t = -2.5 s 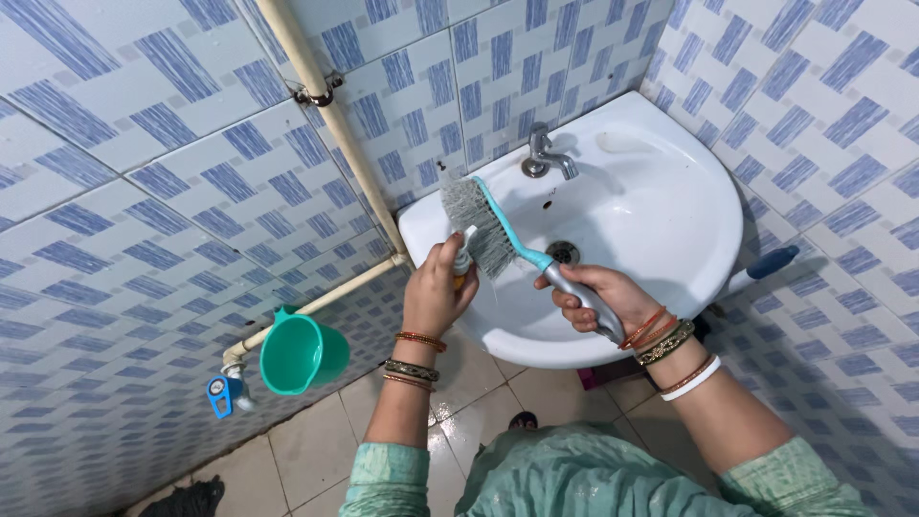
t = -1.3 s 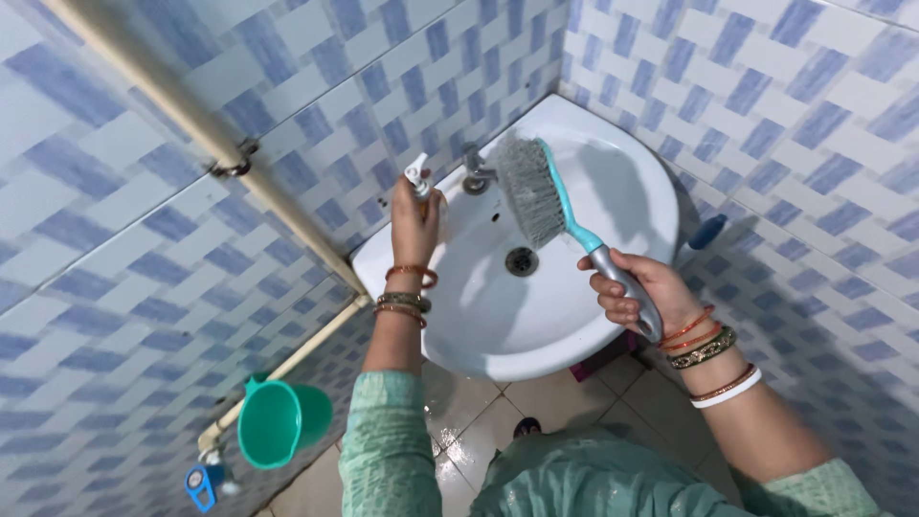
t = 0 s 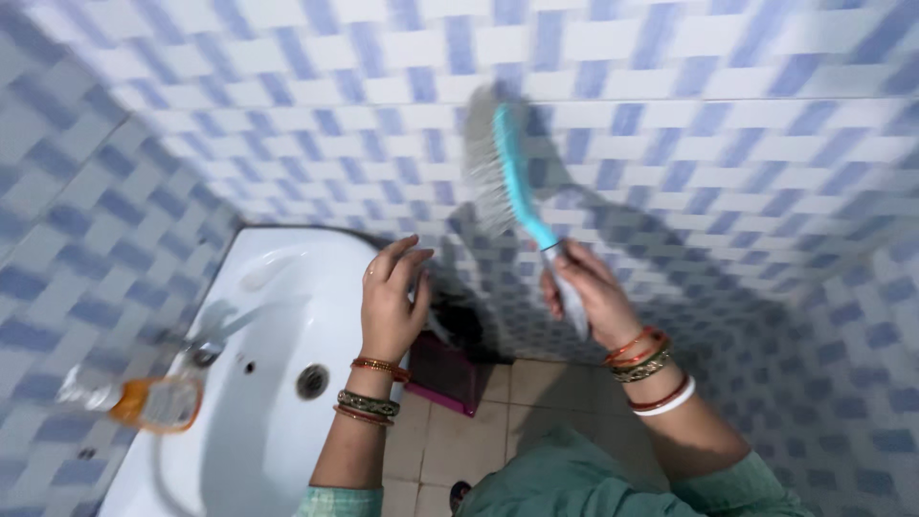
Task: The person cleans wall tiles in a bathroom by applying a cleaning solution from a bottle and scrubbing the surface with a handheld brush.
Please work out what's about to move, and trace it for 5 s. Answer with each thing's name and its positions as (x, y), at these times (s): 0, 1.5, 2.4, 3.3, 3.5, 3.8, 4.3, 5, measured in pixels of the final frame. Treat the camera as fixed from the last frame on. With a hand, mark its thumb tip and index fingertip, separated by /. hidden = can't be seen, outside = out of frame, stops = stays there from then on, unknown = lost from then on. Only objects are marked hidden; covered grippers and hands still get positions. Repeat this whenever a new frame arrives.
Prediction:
turquoise scrub brush with grey bristles: (520, 201) (703, 33) (823, 108) outside (771, 100) outside outside outside
left hand: (424, 274)/(427, 252) (618, 22)/outside (608, 19)/outside (607, 14)/outside (602, 13)/outside (604, 8)/outside (598, 9)/outside (606, 9)/outside
right hand: (560, 260)/(538, 249) (716, 128)/(740, 75) (793, 176)/(814, 174) (848, 46)/(896, 38) (812, 144)/(851, 147) outside outside outside

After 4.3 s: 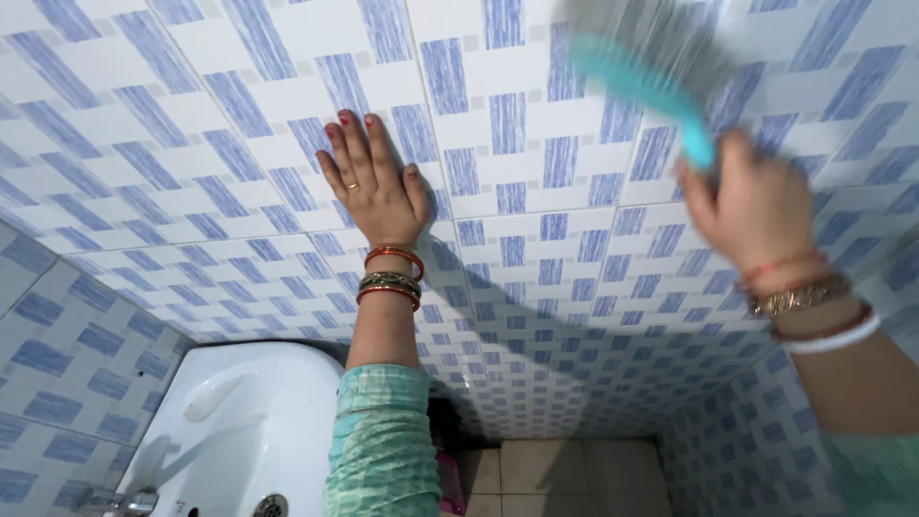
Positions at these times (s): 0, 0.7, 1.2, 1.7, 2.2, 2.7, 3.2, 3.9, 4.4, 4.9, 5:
turquoise scrub brush with grey bristles: (669, 89) (680, 28) (686, 61) (611, 119) (526, 166) (577, 149) (639, 134) (560, 216) (586, 238) (565, 335) (593, 299)
left hand: (402, 163)/(368, 115) (409, 162)/(377, 114) (408, 161)/(376, 114) (412, 163)/(378, 116) (416, 166)/(384, 117) (409, 164)/(378, 116) (407, 168)/(376, 123) (436, 364)/(424, 329) (433, 385)/(423, 352) (458, 382)/(444, 346) (455, 380)/(441, 348)
right hand: (681, 165)/(710, 170) (667, 88)/(699, 84) (681, 142)/(714, 147) (635, 183)/(665, 185) (565, 216)/(599, 201) (604, 216)/(630, 213) (640, 203)/(671, 206) (584, 267)/(609, 267) (624, 268)/(651, 264) (606, 346)/(616, 340) (638, 322)/(656, 312)

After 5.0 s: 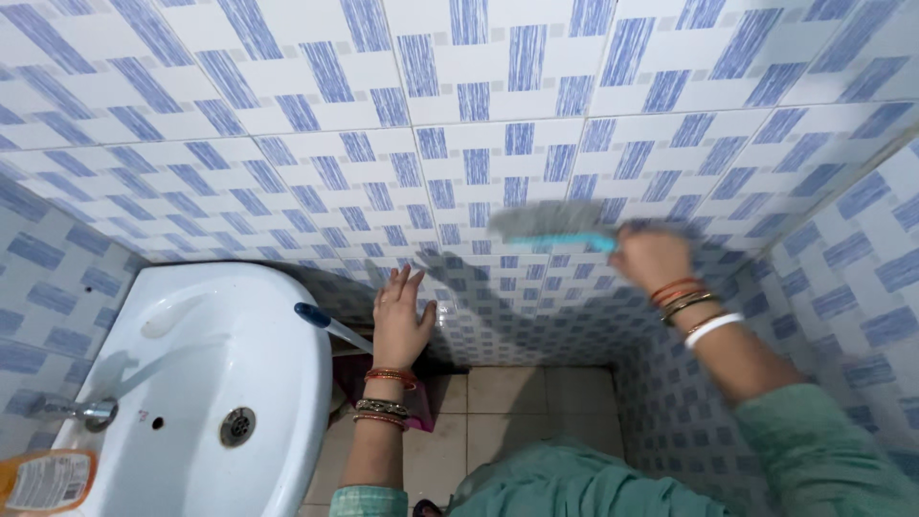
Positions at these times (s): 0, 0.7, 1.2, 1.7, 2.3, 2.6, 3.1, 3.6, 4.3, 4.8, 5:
turquoise scrub brush with grey bristles: (569, 231) (551, 192) (513, 234) (459, 167) (520, 54) (564, 28) (632, 45) outside (644, 25) (667, 2) (558, 61)
left hand: (431, 302)/(418, 271) (431, 312)/(421, 290) (414, 291)/(408, 267) (488, 245)/(474, 205) (515, 128)/(503, 93) (540, 107)/(536, 44) (562, 115)/(605, 63) (580, 73)/(628, 7) (568, 98)/(618, 37) (582, 89)/(639, 23) (500, 121)/(537, 65)
right hand: (609, 255)/(627, 246) (594, 216)/(614, 214) (551, 261)/(563, 254) (489, 249)/(494, 219) outside outside outside outside outside outside outside

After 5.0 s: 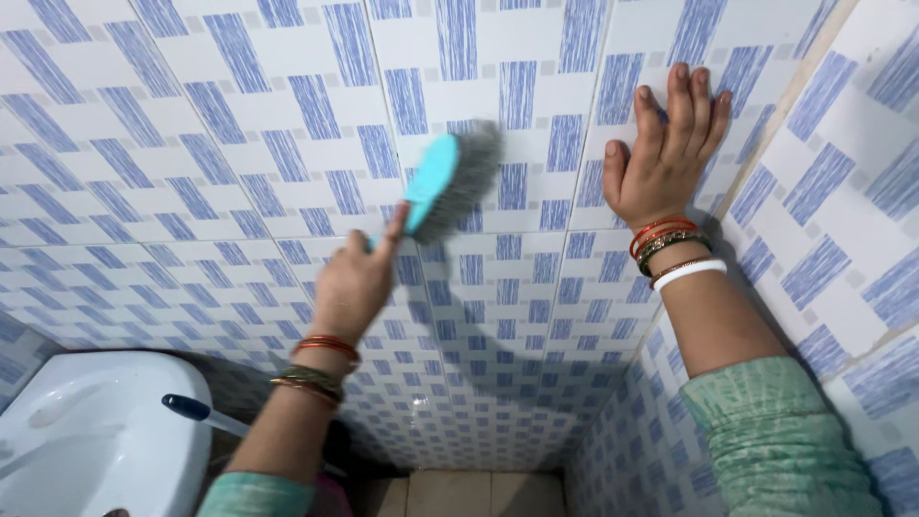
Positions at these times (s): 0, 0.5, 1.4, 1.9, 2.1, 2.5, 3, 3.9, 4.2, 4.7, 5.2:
turquoise scrub brush with grey bristles: (428, 198) (537, 151) (376, 111) (453, 212) (366, 63) (435, 243) (466, 173) (402, 207) (477, 76) (396, 69) (423, 180)
left hand: (377, 249)/(406, 202) (469, 210)/(514, 157) (321, 175)/(354, 114) (386, 240)/(440, 205) (321, 155)/(353, 86) (375, 260)/(428, 232) (397, 218)/(443, 174) (338, 249)/(383, 203) (408, 165)/(447, 89) (345, 154)/(368, 71) (359, 224)/(402, 171)
right hand: (619, 136)/(644, 85) (617, 131)/(638, 83) (622, 137)/(648, 84) (620, 134)/(643, 82) (621, 132)/(644, 80) (621, 134)/(645, 81) (615, 136)/(637, 79) (616, 123)/(640, 73) (621, 131)/(643, 80) (638, 134)/(652, 81) (643, 133)/(652, 82)

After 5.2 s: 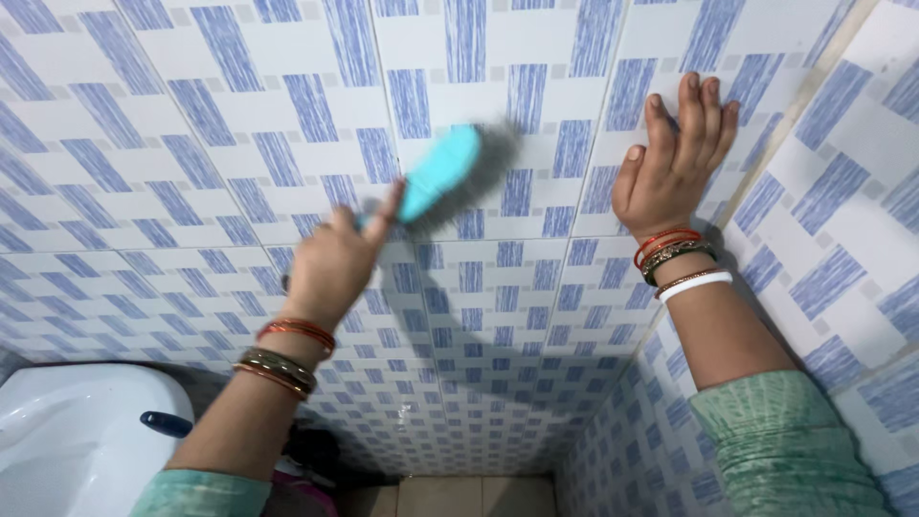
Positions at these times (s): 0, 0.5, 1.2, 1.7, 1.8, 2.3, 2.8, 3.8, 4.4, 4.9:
turquoise scrub brush with grey bristles: (425, 187) (516, 200) (518, 196) (502, 43) (539, 116) (435, 98) (477, 271) (734, 103) (734, 99) (660, 139)
left hand: (360, 230)/(404, 177) (449, 238)/(495, 192) (455, 227)/(501, 182) (423, 116)/(471, 29) (448, 168)/(500, 110) (368, 162)/(402, 93) (407, 283)/(442, 250) (538, 168)/(528, 96) (503, 180)/(497, 127) (499, 180)/(495, 128)
right hand: (643, 143)/(653, 95) (643, 145)/(650, 97) (646, 150)/(656, 102) (649, 152)/(659, 104) (648, 154)/(658, 106) (650, 155)/(660, 107) (644, 155)/(656, 105) (663, 181)/(653, 194) (678, 183)/(685, 189) (626, 214)/(633, 225)

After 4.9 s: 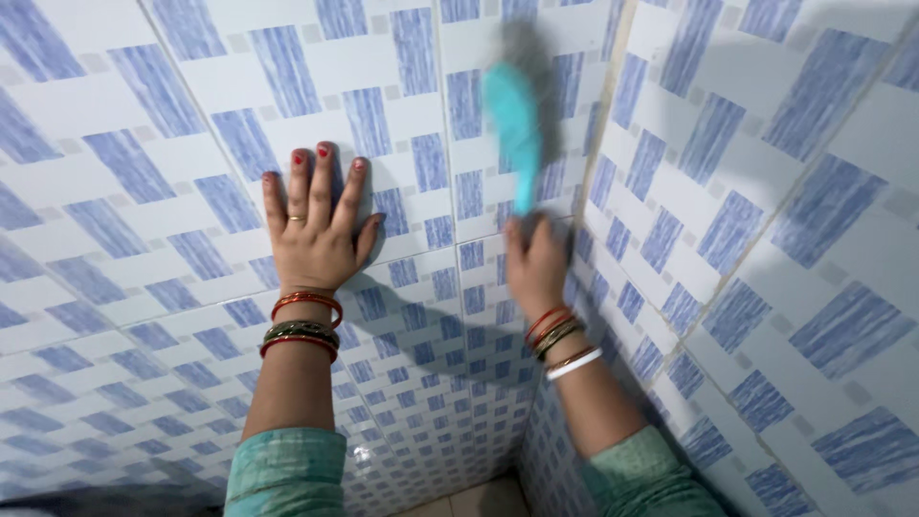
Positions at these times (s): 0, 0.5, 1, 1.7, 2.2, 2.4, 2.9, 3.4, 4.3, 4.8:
turquoise scrub brush with grey bristles: (520, 144) (430, 204) (441, 107) (438, 208) (456, 224) (426, 144) (411, 209) (434, 232) (505, 162) (487, 177)
left hand: (379, 210)/(360, 160) (368, 217)/(350, 166) (366, 212)/(346, 163) (362, 209)/(342, 161) (358, 208)/(338, 160) (360, 208)/(343, 160) (357, 206)/(338, 157) (357, 204)/(337, 157) (349, 312)/(314, 283) (349, 325)/(317, 297)
right hand: (507, 218)/(517, 226) (439, 278)/(452, 275) (450, 208)/(469, 213) (440, 281)/(453, 284) (447, 287)/(458, 276) (438, 237)/(449, 245) (431, 284)/(445, 286) (442, 297)/(453, 302) (492, 239)/(503, 243) (476, 254)/(489, 263)

